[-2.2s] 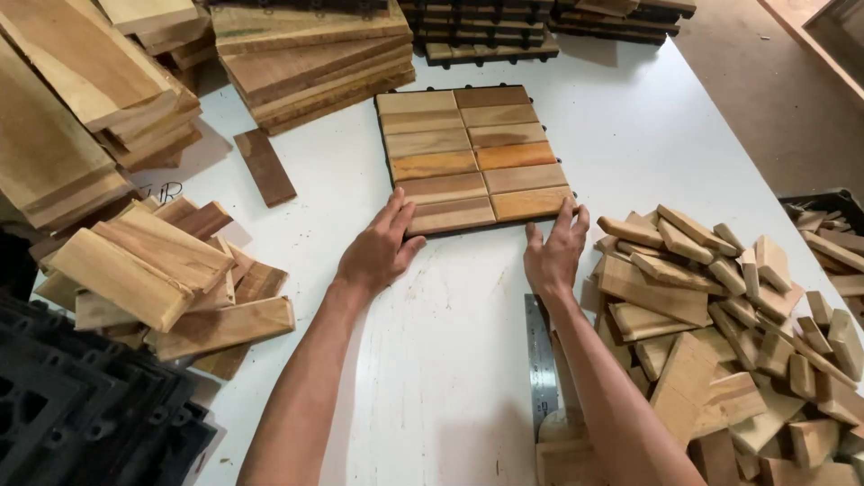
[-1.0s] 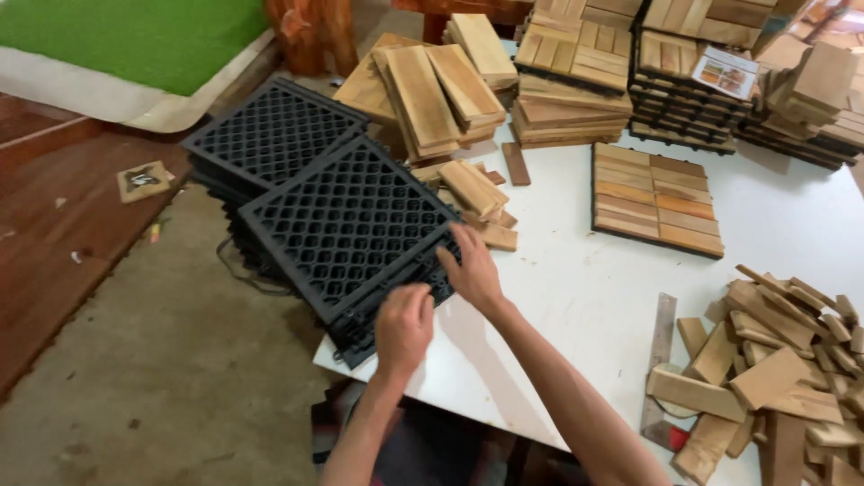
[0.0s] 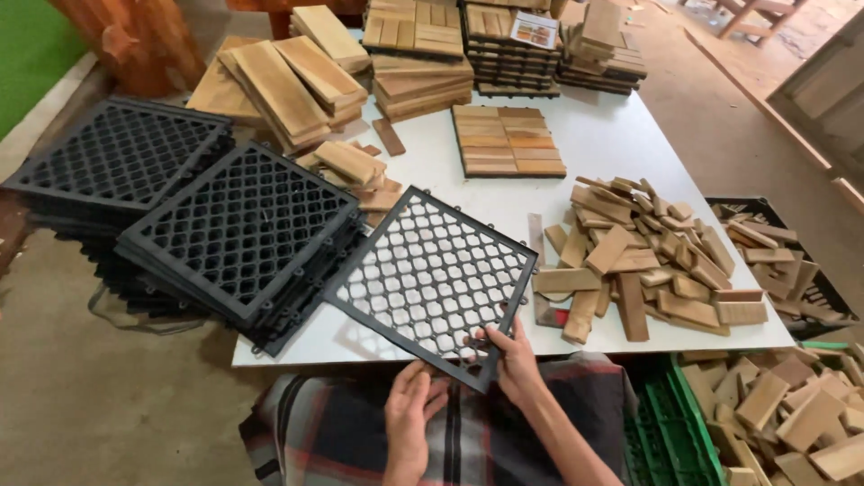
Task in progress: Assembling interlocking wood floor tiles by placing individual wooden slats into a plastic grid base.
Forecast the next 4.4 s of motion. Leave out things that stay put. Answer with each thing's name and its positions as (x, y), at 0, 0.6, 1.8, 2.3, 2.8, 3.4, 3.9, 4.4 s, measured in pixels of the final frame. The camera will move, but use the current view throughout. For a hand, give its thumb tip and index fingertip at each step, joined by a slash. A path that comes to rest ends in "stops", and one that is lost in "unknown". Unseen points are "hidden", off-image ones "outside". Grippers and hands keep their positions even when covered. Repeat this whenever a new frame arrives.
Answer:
black plastic grid base: (432, 285) (448, 301) (447, 290) (447, 290) (447, 290) (447, 290) (443, 292) (441, 301)
dark brown wooden slat: (632, 306) (632, 306) (632, 306) (632, 306) (632, 306) (632, 306) (626, 298) (603, 298)
left hand: (419, 374)/(420, 361) (409, 358)/(389, 331) unknown
right hand: (485, 328)/(495, 309) (483, 355)/(500, 315) (605, 412)/(641, 401) (639, 482)/outside (567, 385)/(581, 401) (607, 425)/(611, 445) (614, 315)/(644, 303) (600, 304)/(614, 292)

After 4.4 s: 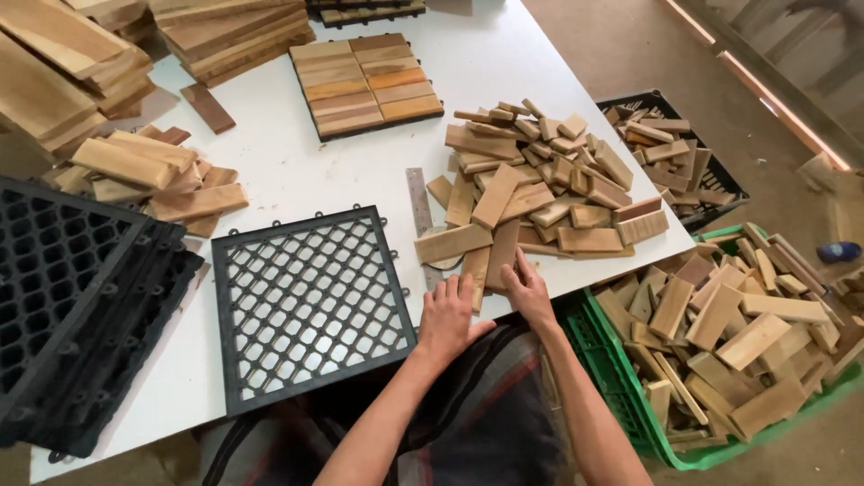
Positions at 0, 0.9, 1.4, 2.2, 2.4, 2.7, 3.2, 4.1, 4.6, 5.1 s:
black plastic grid base: (312, 305) (312, 305) (312, 305) (312, 305) (312, 305) (312, 305) (312, 305) (312, 305) (312, 305) (332, 293)
knotty light wooden slat: (474, 277) (470, 283) (336, 283) (144, 176) stops
tan wooden slat: (497, 196) (497, 196) (497, 196) (497, 196) (497, 196) (501, 190) (535, 208) (323, 367) (305, 379) (324, 352)
left hand: (495, 327)/(466, 275) (474, 323)/(448, 287) (305, 276)/(297, 272) (266, 267)/(238, 237) (259, 256)/(229, 231) (270, 255)/(238, 234) (307, 269)/(291, 245) (253, 383)/(259, 364) (285, 412)/(251, 398) (244, 385)/(228, 372)
right hand: (500, 264)/(516, 244) (482, 268)/(458, 256) (326, 278)/(328, 269) (221, 232)/(225, 225) (259, 251)/(252, 234) (437, 211)/(463, 188) (560, 224)/(548, 222) (358, 380)/(357, 345) (326, 398)/(319, 354) (343, 370)/(348, 338)

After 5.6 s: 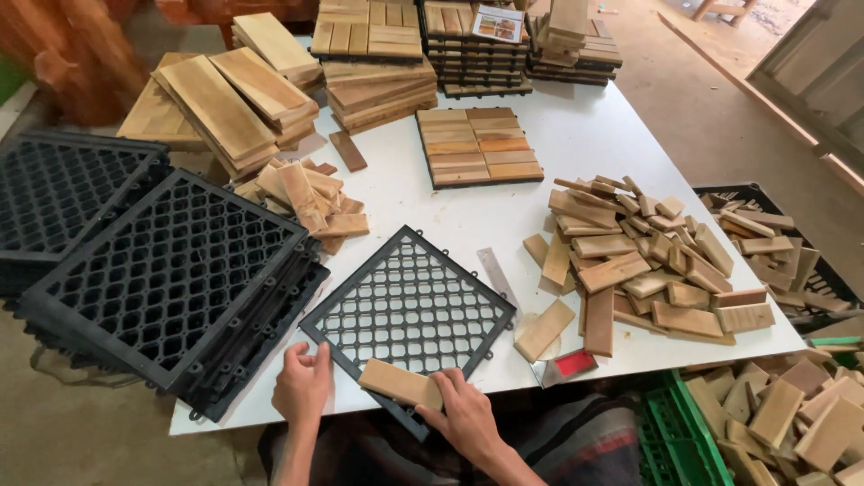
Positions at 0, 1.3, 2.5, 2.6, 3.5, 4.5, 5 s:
tan wooden slat: (402, 385) (449, 358) (370, 387) (371, 385) (385, 379) (385, 385) (383, 388)
left hand: (323, 346)/(308, 349) (353, 378)/(327, 364) (383, 408)/(398, 409) (366, 413)/(375, 415) (376, 401)/(360, 362) (368, 408)/(339, 362) (373, 411)/(352, 376)
right hand: (419, 406)/(435, 379) (469, 378)/(479, 358) (393, 396)/(396, 366) (396, 396)/(397, 364) (400, 392)/(401, 358) (418, 396)/(422, 357) (412, 402)/(413, 364)

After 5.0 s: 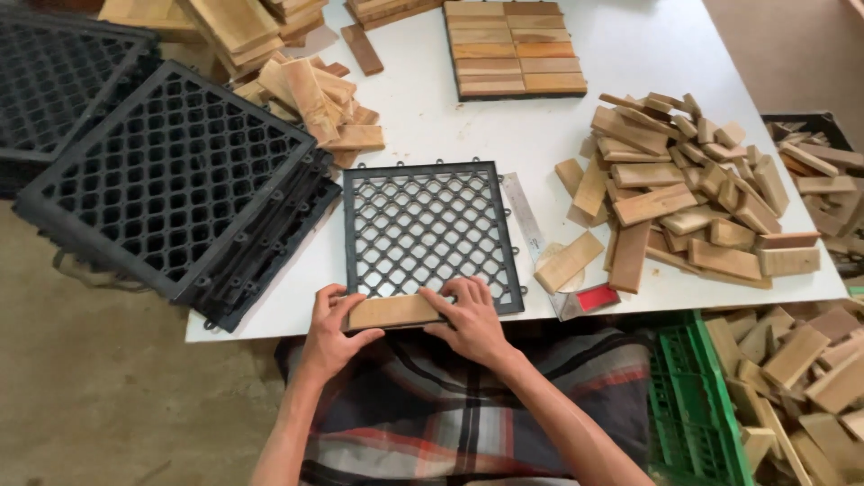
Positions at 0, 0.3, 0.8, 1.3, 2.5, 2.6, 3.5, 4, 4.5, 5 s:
pale wooden slat: (570, 261) (570, 261) (570, 256) (577, 253) (541, 264) (539, 263) (515, 283) (435, 276) (387, 278) (388, 278)
left hand: (382, 334)/(361, 299) (368, 329)/(355, 298) (375, 329)/(358, 298) (548, 308)/(556, 267) (541, 268)/(535, 255) (539, 270)/(531, 255) (475, 258)/(508, 283) (400, 278)/(392, 266) (352, 293)/(342, 278) (346, 289)/(344, 282)
right hand: (422, 328)/(424, 291) (505, 283)/(517, 259) (549, 275)/(598, 247) (557, 273)/(571, 264) (544, 304)/(553, 278) (544, 305)/(564, 268) (552, 286)/(535, 276) (476, 290)/(480, 260) (422, 285)/(431, 258) (418, 301)/(432, 253)

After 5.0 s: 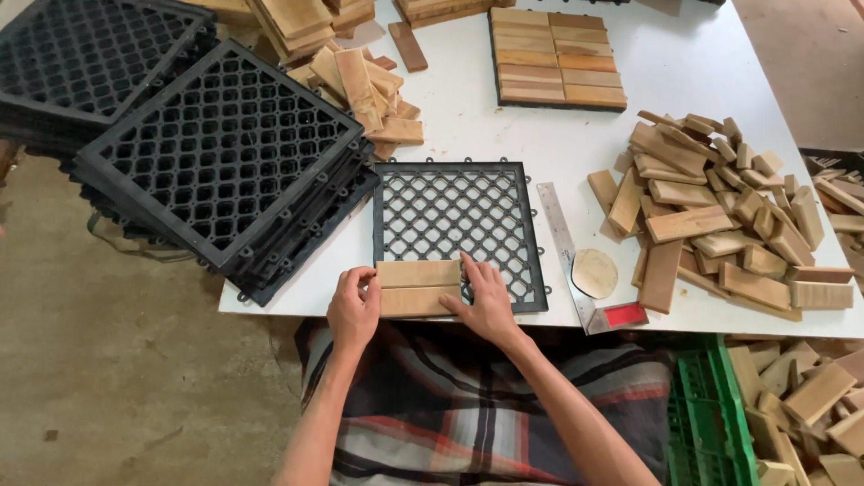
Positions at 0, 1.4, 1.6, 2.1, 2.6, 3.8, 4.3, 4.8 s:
dark brown wooden slat: (660, 275) (503, 316) (495, 304) (464, 298) (421, 247) stops
honey-colored wooden slat: (689, 224) (689, 224) (689, 224) (689, 224) (689, 224) (689, 224) (676, 232) (653, 249)
left hand: (376, 280)/(374, 274) (466, 290)/(466, 278) (448, 283)/(453, 280) (425, 286)/(424, 285) (385, 252)/(379, 238) (434, 281)/(424, 240) (431, 283)/(419, 242) (451, 283)/(442, 253)
right hand: (444, 300)/(462, 255) (512, 351)/(515, 301) (510, 327)/(517, 288) (502, 295)/(501, 277) (453, 247)/(461, 228) (474, 296)/(485, 249) (614, 247)/(656, 212) (705, 263)/(687, 256)

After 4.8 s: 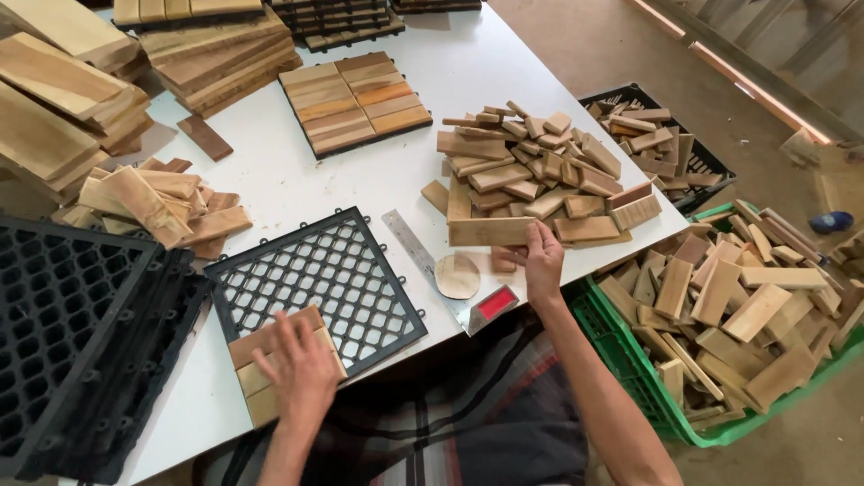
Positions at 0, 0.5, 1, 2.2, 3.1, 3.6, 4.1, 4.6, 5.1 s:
honey-colored wooden slat: (491, 231) (468, 288) (477, 304) (373, 352) (384, 349) (381, 349) (385, 344) (384, 346) (353, 359)
reddish-brown wooden slat: (505, 258) (505, 258) (505, 258) (505, 258) (505, 258) (502, 236) (500, 239) (487, 266) (427, 331)
left hand: (326, 345)/(306, 320) (437, 286)/(433, 281) (458, 312)/(446, 317) (370, 352)/(337, 320) (389, 371)/(363, 339) (389, 370)/(361, 342) (385, 365)/(362, 339) (386, 365)/(362, 340) (385, 320)/(399, 308)
right hand: (531, 226)/(518, 225) (505, 273)/(497, 261) (468, 291)/(510, 260) (361, 341)/(355, 343) (412, 357)/(406, 320) (481, 270)/(498, 246) (505, 243)/(499, 244) (507, 285)/(485, 283) (458, 357)/(450, 316)

